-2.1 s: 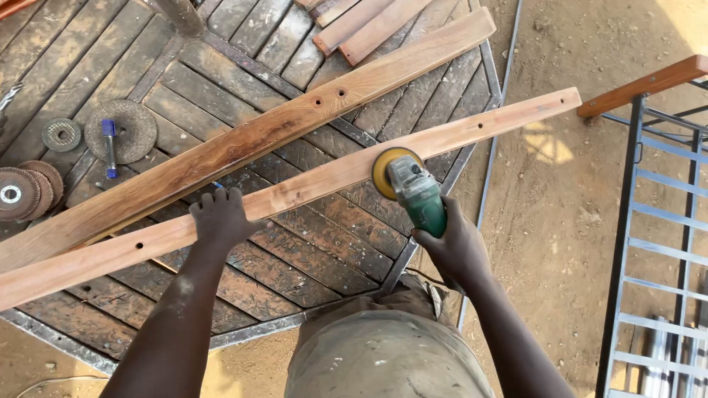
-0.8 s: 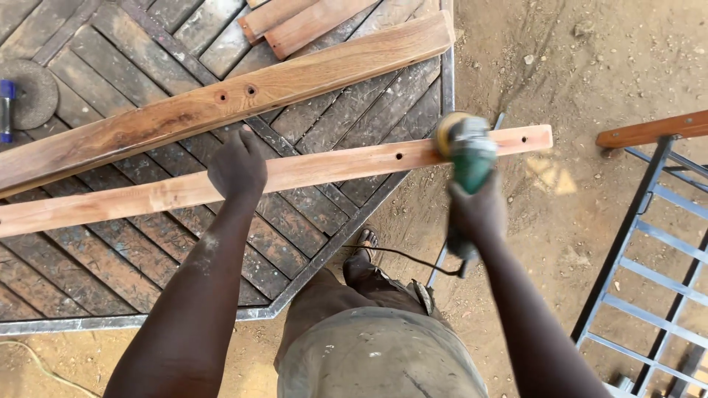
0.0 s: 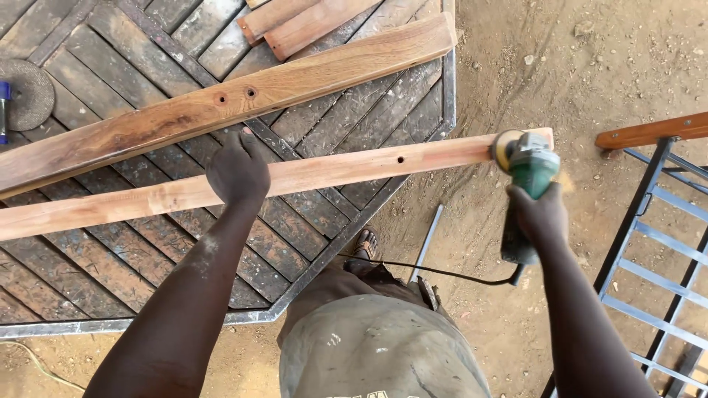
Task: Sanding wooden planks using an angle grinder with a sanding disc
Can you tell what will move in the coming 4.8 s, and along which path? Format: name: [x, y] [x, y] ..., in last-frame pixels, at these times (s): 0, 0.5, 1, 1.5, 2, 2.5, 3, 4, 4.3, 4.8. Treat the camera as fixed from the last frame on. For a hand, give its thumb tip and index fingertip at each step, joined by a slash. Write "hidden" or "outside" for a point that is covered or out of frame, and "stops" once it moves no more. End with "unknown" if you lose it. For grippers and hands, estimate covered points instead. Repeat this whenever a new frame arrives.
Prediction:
green angle grinder with sanding disc: [529, 182] [368, 190] [534, 186] [377, 189] [522, 180] [374, 190] [527, 187] [498, 192] [386, 199] [504, 196]
right hand: [509, 188]/[540, 191] [368, 231]/[390, 187] [507, 196]/[542, 199] [380, 230]/[400, 195] [494, 190]/[530, 194] [376, 231]/[395, 190] [505, 200]/[538, 202] [473, 209]/[505, 204] [386, 239]/[407, 206] [480, 216]/[514, 208]

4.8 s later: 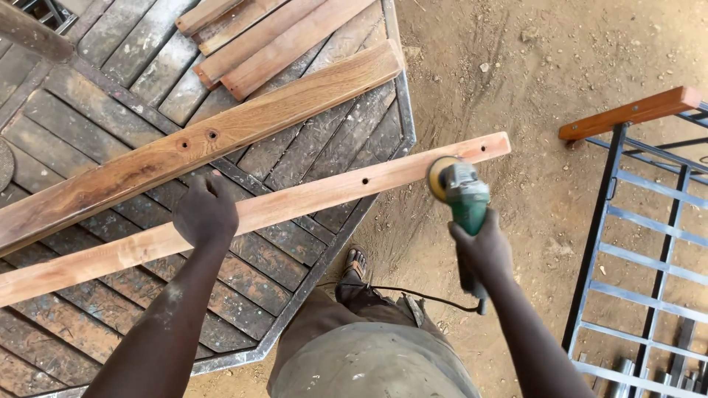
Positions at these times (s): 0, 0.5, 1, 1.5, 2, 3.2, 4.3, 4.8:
green angle grinder with sanding disc: [467, 203] [365, 220] [484, 199] [352, 234] [484, 209] [438, 200] [384, 215] [479, 197]
long pale wooden plank with drilled holes: [135, 250] [163, 241] [194, 228] [146, 247] [133, 250] [142, 248] [147, 247] [142, 251]
left hand: [215, 173]/[215, 193] [207, 174]/[201, 189] [205, 171]/[207, 195] [209, 174]/[208, 192] [216, 175]/[213, 191] stops
right hand: [447, 226]/[479, 214] [370, 260]/[389, 231] [466, 217]/[493, 215] [363, 275]/[376, 233] [462, 222]/[494, 216] [423, 228]/[453, 214] [386, 257]/[405, 225] [456, 215]/[489, 210]

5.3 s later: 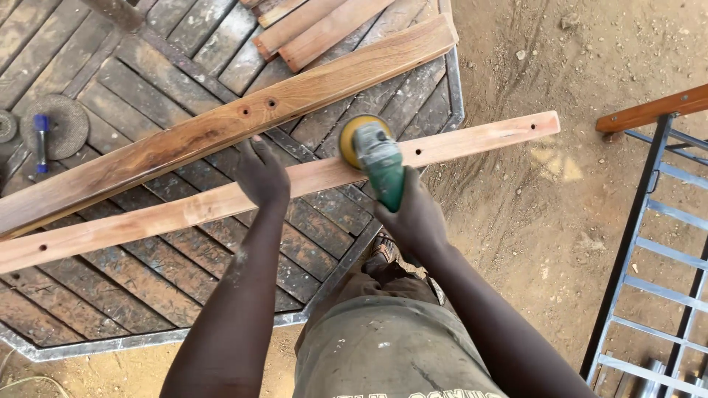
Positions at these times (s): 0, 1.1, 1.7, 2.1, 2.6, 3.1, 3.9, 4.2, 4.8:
green angle grinder with sanding disc: [381, 165] [352, 197] [317, 206] [431, 208] [285, 215] [265, 221] [215, 218] [196, 226] [353, 187]
long pale wooden plank with drilled holes: [205, 206] [177, 216] [192, 212] [192, 211] [193, 213] [196, 213] [205, 210] [199, 211] [216, 206]
left hand: [254, 138]/[264, 149] [236, 184]/[236, 174] [242, 180]/[245, 176] [244, 181]/[245, 175] [182, 189]/[195, 170] [140, 190]/[154, 179] [131, 245]/[109, 228] [128, 246]/[109, 227] [201, 188]/[182, 187]
right hand: [373, 208]/[400, 172] [332, 228]/[371, 209] [308, 251]/[341, 213] [405, 220]/[444, 220] [288, 260]/[314, 211] [278, 270]/[296, 219] [234, 253]/[242, 209] [215, 259]/[221, 215] [357, 231]/[383, 192]

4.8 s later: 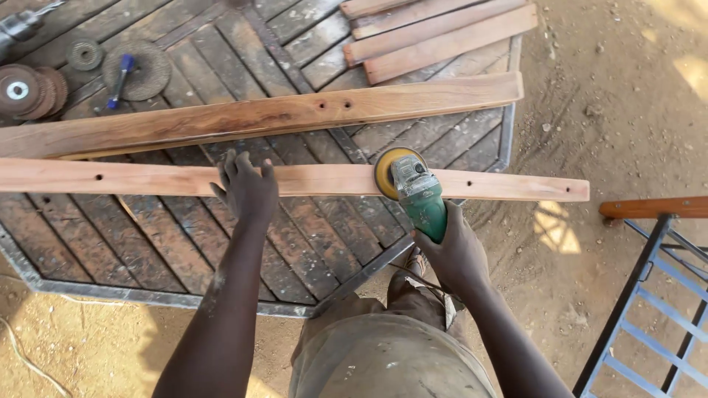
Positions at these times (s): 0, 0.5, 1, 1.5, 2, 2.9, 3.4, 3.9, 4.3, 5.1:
green angle grinder with sanding disc: [418, 193] [573, 200] [629, 222] [563, 192] [541, 187] [553, 194] [606, 209] [585, 212] [600, 221] [604, 226]
long pale wooden plank with drilled holes: [271, 180] [308, 172] [350, 166] [311, 159] [318, 152] [331, 164] [332, 165] [333, 170] stops
left hand: [265, 159]/[245, 154] [447, 158]/[432, 169] [492, 205]/[479, 175] [451, 160]/[426, 169] [442, 158]/[428, 163] [444, 159]/[430, 164] [449, 157]/[435, 163] [443, 158]/[429, 165] stops
right hand: [414, 234]/[442, 206] [562, 220]/[580, 214] [610, 227]/[627, 235] [559, 222]/[572, 206] [545, 217]/[555, 199] [557, 229]/[568, 208] [587, 225]/[609, 223] [574, 235]/[590, 228] [581, 238]/[600, 238] [587, 241]/[604, 241]

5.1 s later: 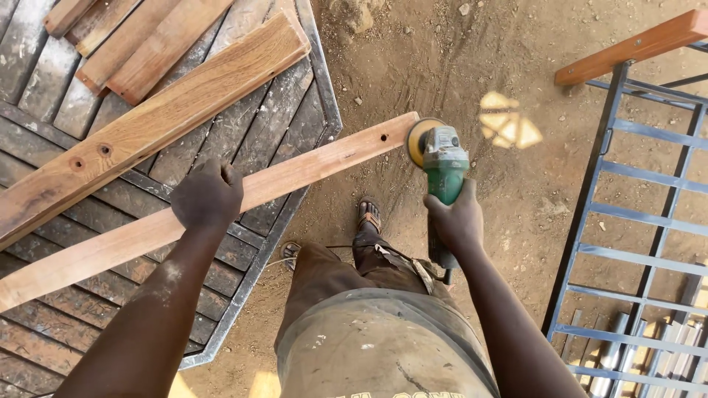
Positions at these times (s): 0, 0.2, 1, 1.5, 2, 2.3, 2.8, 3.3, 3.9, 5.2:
green angle grinder with sanding disc: [444, 172] [399, 177] [427, 175] [438, 158] [379, 171] [419, 151] [417, 162] [371, 182] [246, 244] [383, 188]
long pale wooden plank with drilled holes: [17, 290] [23, 289] [13, 289] outside [1, 287] outside outside outside outside outside
left hand: [228, 170]/[222, 182] [225, 169]/[221, 184] [226, 170]/[221, 182] [230, 171]/[224, 183] [231, 169]/[223, 180] [231, 172]/[226, 183] [231, 170]/[223, 182] [118, 203]/[112, 218] [115, 195]/[119, 207] [63, 216]/[77, 232]
right hand: [425, 202]/[452, 187] [391, 216]/[417, 191] [410, 207]/[439, 191] [425, 191]/[453, 175] [379, 214]/[401, 185] [408, 188]/[436, 169] [400, 196]/[428, 180] [360, 222]/[391, 198] [254, 292]/[277, 250] [361, 212]/[399, 204]

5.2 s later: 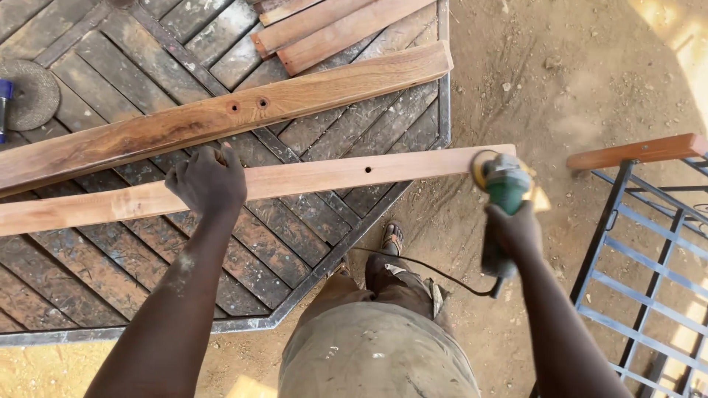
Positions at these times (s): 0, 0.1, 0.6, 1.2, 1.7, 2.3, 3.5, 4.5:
green angle grinder with sanding disc: [504, 193] [508, 195] [327, 189] [550, 183] [499, 166] [347, 185] [436, 183] [181, 231]
left hand: [222, 147]/[223, 166] [221, 146]/[224, 165] [207, 144]/[212, 160] [210, 147]/[205, 162] [208, 149]/[208, 168] [205, 148]/[211, 159] [198, 180]/[161, 177] [28, 235]/[31, 209]
right hand: [483, 209]/[511, 211] [485, 203]/[515, 211] [332, 235]/[351, 201] [535, 189]/[553, 197] [482, 181]/[504, 184] [339, 226]/[370, 199] [416, 203]/[450, 200] [164, 273]/[212, 245]

